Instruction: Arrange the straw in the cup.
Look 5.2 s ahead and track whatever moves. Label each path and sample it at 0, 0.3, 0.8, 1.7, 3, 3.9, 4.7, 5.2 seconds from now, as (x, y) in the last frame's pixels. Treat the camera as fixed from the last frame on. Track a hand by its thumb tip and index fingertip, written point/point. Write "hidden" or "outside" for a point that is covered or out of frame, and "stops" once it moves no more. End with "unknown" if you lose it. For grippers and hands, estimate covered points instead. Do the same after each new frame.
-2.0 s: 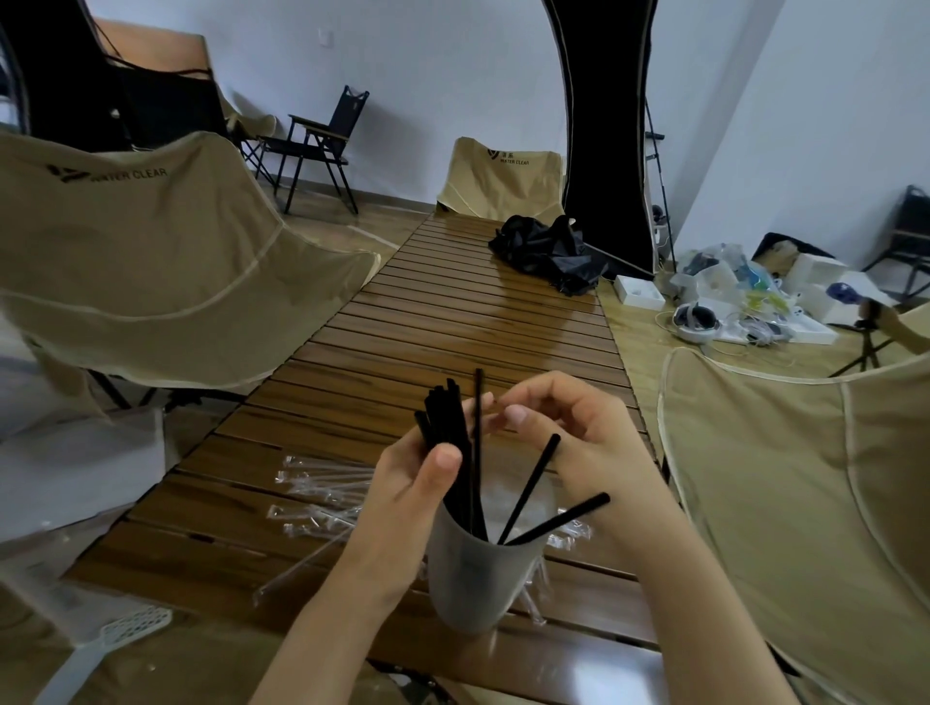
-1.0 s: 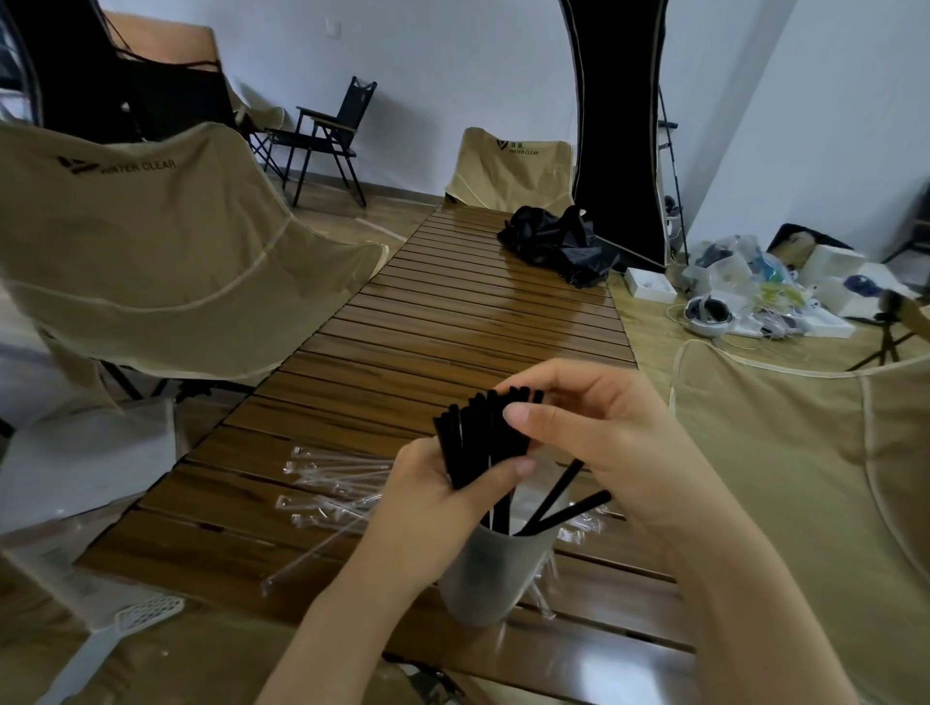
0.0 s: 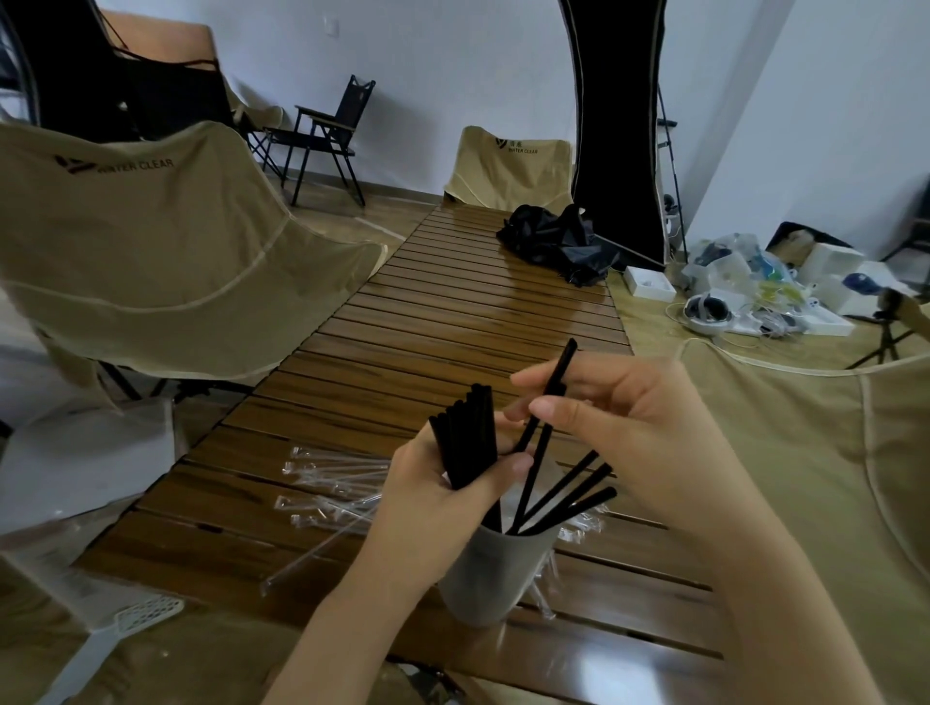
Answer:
bunch of black straws: (472, 454) (470, 453) (470, 454) (466, 449) (479, 446) (476, 451) (487, 456) (496, 456)
black straw: (539, 411) (577, 381) (582, 385) (606, 407) (560, 387) hidden hidden hidden
black straw: hidden hidden hidden hidden hidden hidden (557, 386) (600, 409)
left hand: (527, 463)/(524, 431) (522, 466)/(528, 443) (526, 467)/(533, 447) (490, 420)/(501, 390) (492, 437)/(499, 421) (500, 443)/(503, 412) (502, 450)/(505, 427) (486, 431)/(497, 404)
right hand: (531, 400)/(513, 366) (597, 328)/(651, 258) (603, 328)/(577, 299) (695, 375)/(712, 295) (516, 418)/(528, 418) (500, 395)/(501, 336) (581, 332)/(592, 321) (674, 364)/(720, 277)

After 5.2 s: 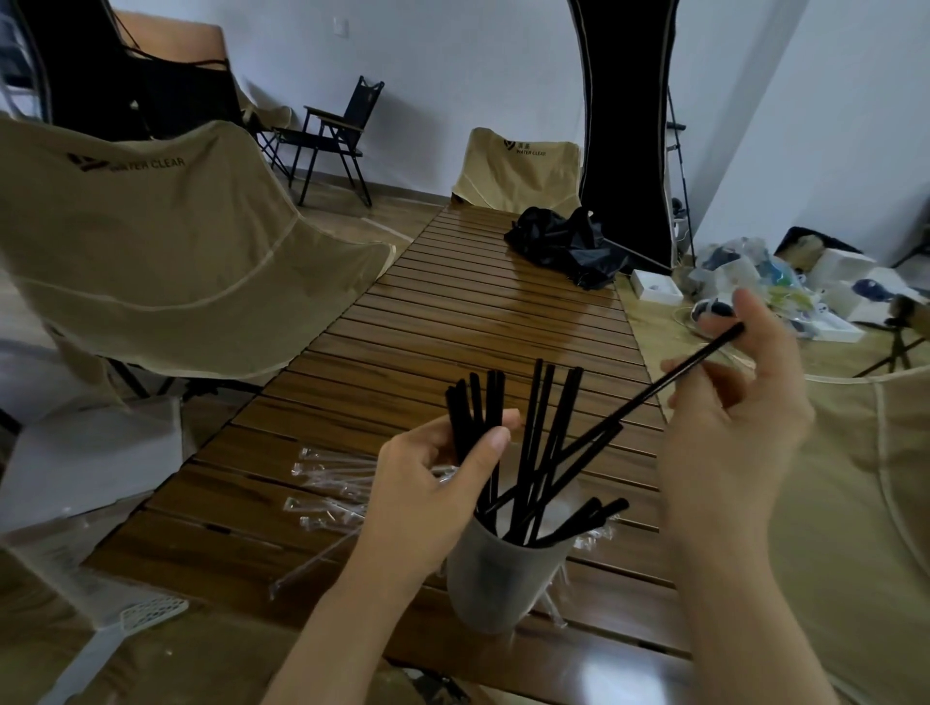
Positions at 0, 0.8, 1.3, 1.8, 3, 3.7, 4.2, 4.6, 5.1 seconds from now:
black straw: (618, 416) (712, 271) (544, 444) hidden hidden hidden hidden hidden hidden
black straw: hidden hidden hidden (527, 431) (599, 402) (737, 349) hidden hidden hidden
left hand: (502, 437)/(513, 409) (513, 452)/(511, 411) (511, 449)/(513, 419) (517, 465)/(518, 430) (445, 407)/(510, 417) (455, 413)/(510, 420) (497, 441)/(511, 421) (508, 455)/(519, 425) (507, 448)/(507, 407)
right hand: (695, 371)/(744, 283) (576, 369)/(561, 383) (547, 372)/(540, 354) (511, 405)/(515, 391) (679, 392)/(727, 336) (589, 352)/(545, 416) (555, 357)/(550, 336) (492, 425)/(496, 414) (618, 324)/(659, 293)

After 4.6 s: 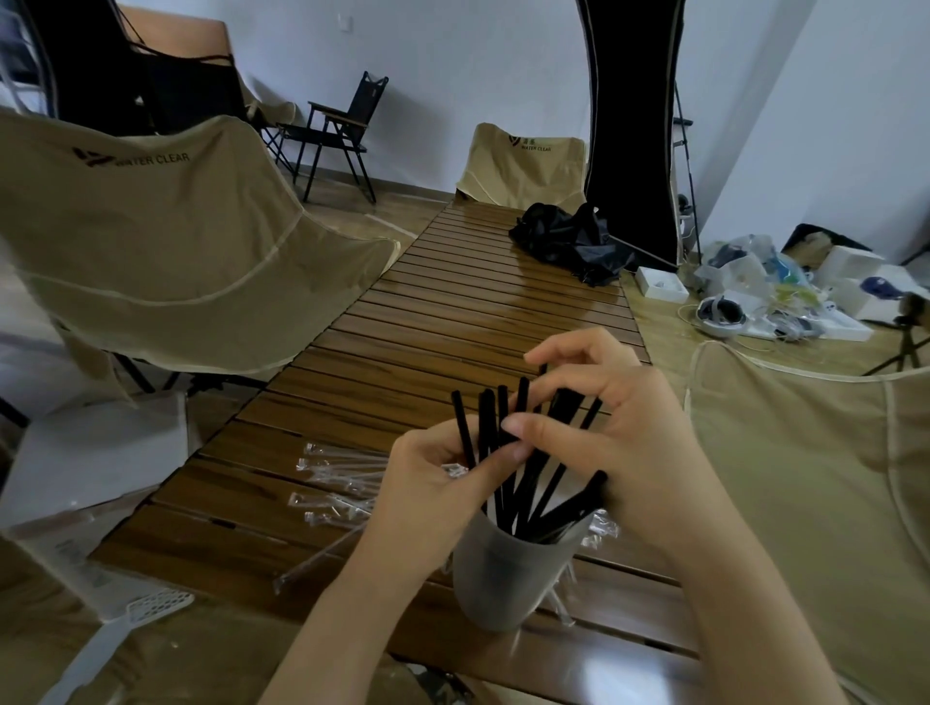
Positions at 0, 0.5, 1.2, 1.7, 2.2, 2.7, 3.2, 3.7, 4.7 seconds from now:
bunch of black straws: (520, 468) (529, 468) (519, 463) (519, 462) (516, 459) (517, 455) (521, 461) (528, 466) (539, 469)
black straw: hidden (602, 384) (608, 427) (566, 425) (706, 283) (564, 408) hidden hidden hidden
black straw: hidden hidden hidden hidden hidden hidden hidden (570, 405) (675, 390)
left hand: (515, 452)/(526, 421) (514, 444)/(514, 403) (488, 418)/(513, 408) (431, 402)/(504, 396) (503, 437)/(513, 407) (507, 443)/(516, 415) (520, 451)/(524, 416) (524, 460)/(530, 429) (456, 406)/(512, 414)
right hand: (499, 421)/(503, 409) (628, 318)/(672, 286) (668, 396)/(723, 312) (658, 407)/(683, 356) (581, 359)/(562, 404) (564, 395)/(553, 377) (521, 410)/(526, 368) (585, 355)/(585, 351) (737, 389)/(828, 305)

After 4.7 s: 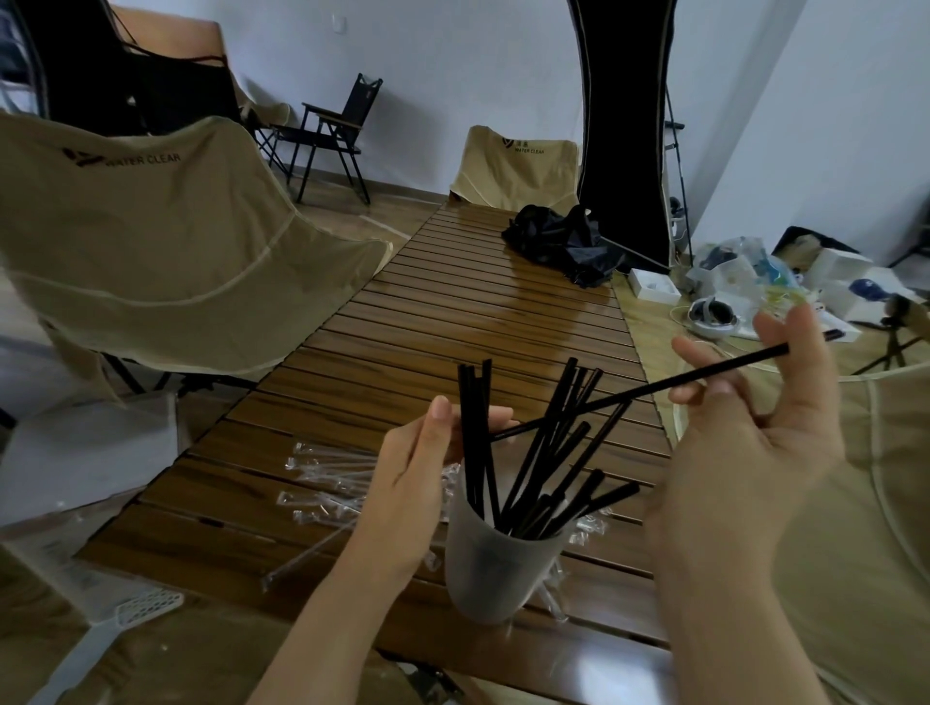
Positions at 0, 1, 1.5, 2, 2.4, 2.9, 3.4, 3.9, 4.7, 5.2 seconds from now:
black straw: (654, 387) (770, 366) (629, 319) hidden hidden hidden hidden hidden hidden hidden
black straw: hidden hidden hidden hidden (519, 442) (575, 395) (644, 379) (738, 289) (719, 608) (683, 590)
left hand: (441, 403)/(497, 412) (427, 399)/(497, 420) (442, 399)/(502, 416) (488, 424)/(494, 386) (506, 440)/(520, 411) (505, 446)/(514, 406) (471, 407)/(490, 380) (433, 403)/(489, 385) (492, 444)/(501, 393) (495, 443)/(508, 402)
right hand: (713, 386)/(799, 304) (646, 352)/(614, 356) (564, 379)/(550, 378) (529, 384)/(530, 353) (510, 399)/(510, 396) (629, 331)/(613, 323) (716, 342)/(723, 315) (687, 373)/(735, 314) (627, 462)/(598, 445) (623, 587)/(627, 568)

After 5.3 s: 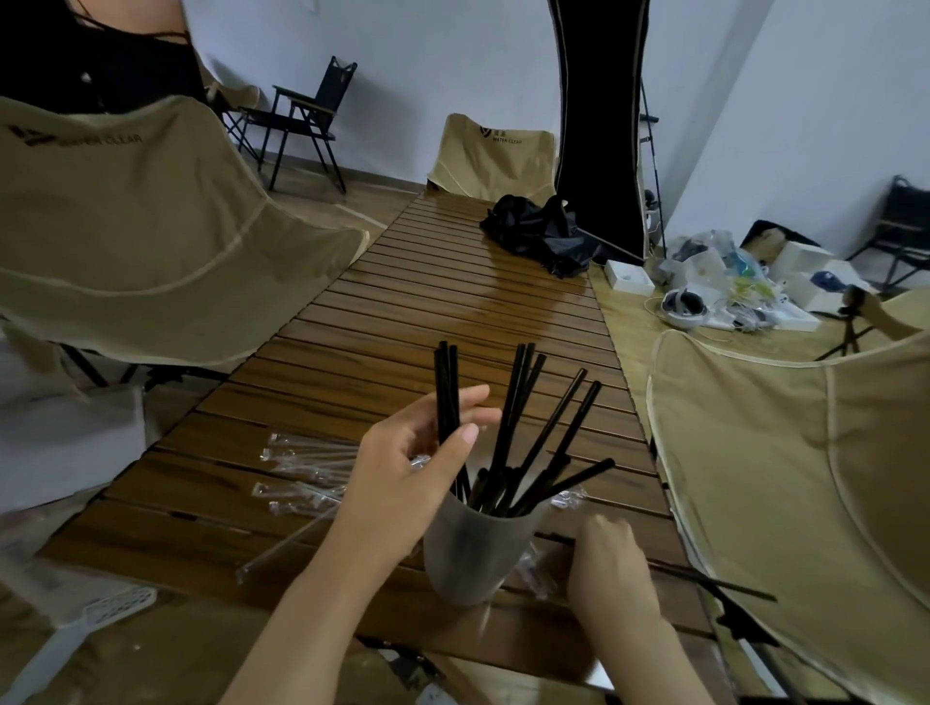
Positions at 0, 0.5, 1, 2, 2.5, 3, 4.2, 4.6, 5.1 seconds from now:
frosted plastic cup: (477, 536) (477, 536) (477, 536) (477, 536) (477, 536) (477, 536) (486, 499) (466, 461) (469, 461)
bunch of black straws: (500, 445) (498, 444) (494, 439) (492, 425) (489, 430) (458, 425) (445, 413) (413, 418) (411, 411)
black straw: (657, 567) (681, 475) (713, 353) hidden hidden hidden hidden hidden hidden
left hand: (469, 430)/(482, 389) (468, 415)/(487, 386) (538, 550)/(507, 367) (502, 449)/(505, 421) (524, 483)/(524, 406) (490, 423)/(503, 419) (496, 390)/(490, 406) (452, 389)/(431, 356) (452, 405)/(445, 394)
right hand: (584, 553)/(580, 536) (593, 509)/(576, 470) (886, 253)/(891, 218) (472, 432)/(494, 344) (465, 430)/(464, 398) (535, 453)/(505, 390) (530, 439)/(526, 460) (501, 440)/(495, 417) (455, 522)/(472, 419)

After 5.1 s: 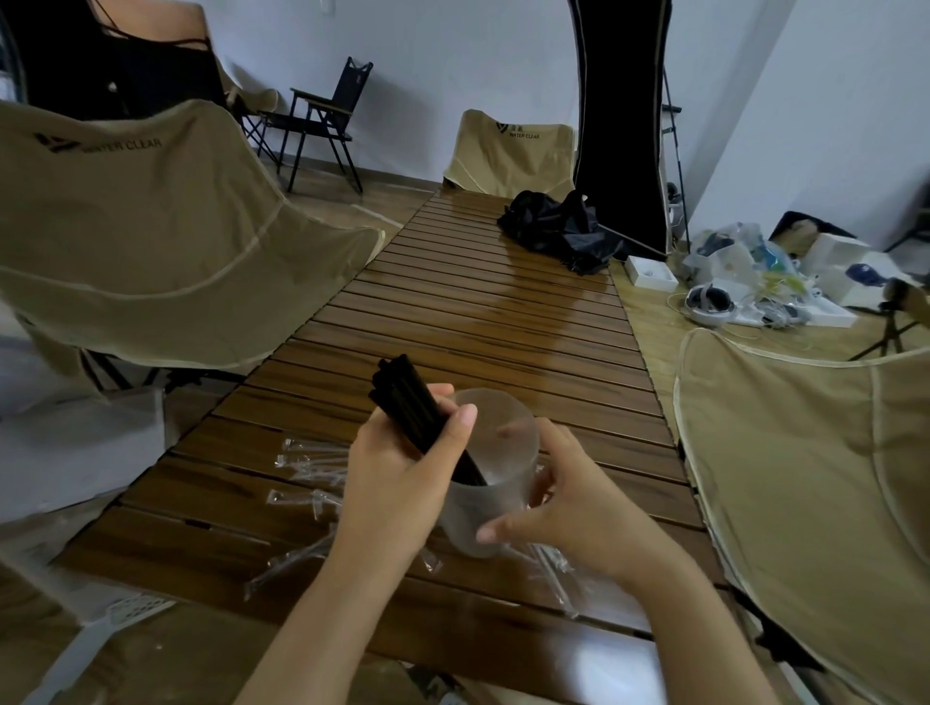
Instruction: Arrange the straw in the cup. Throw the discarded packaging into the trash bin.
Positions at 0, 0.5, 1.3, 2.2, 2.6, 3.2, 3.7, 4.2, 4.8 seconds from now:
frosted plastic cup: (490, 472) (485, 405) (482, 371) stops
bunch of black straws: (427, 420) (433, 356) (466, 311) stops
clear plastic straw wrappers: (331, 497) (331, 497) (331, 497) (449, 487) (448, 491) (458, 486) (447, 481) (459, 477) (370, 425)
left hand: (471, 415)/(463, 402) (458, 403)/(418, 358) (428, 458)/(388, 409) (466, 507)/(444, 430) (450, 491)/(456, 470) (453, 478)/(458, 470) (452, 481)/(441, 460) (442, 474)/(458, 444) (373, 406)/(382, 435)
right hand: (475, 539)/(492, 427) (464, 468)/(498, 380) (483, 422)/(542, 379) (454, 546)/(509, 433) (468, 501)/(478, 461) (482, 484)/(471, 472) (461, 495)/(471, 440) (488, 482)/(468, 470) (510, 439)/(505, 454)

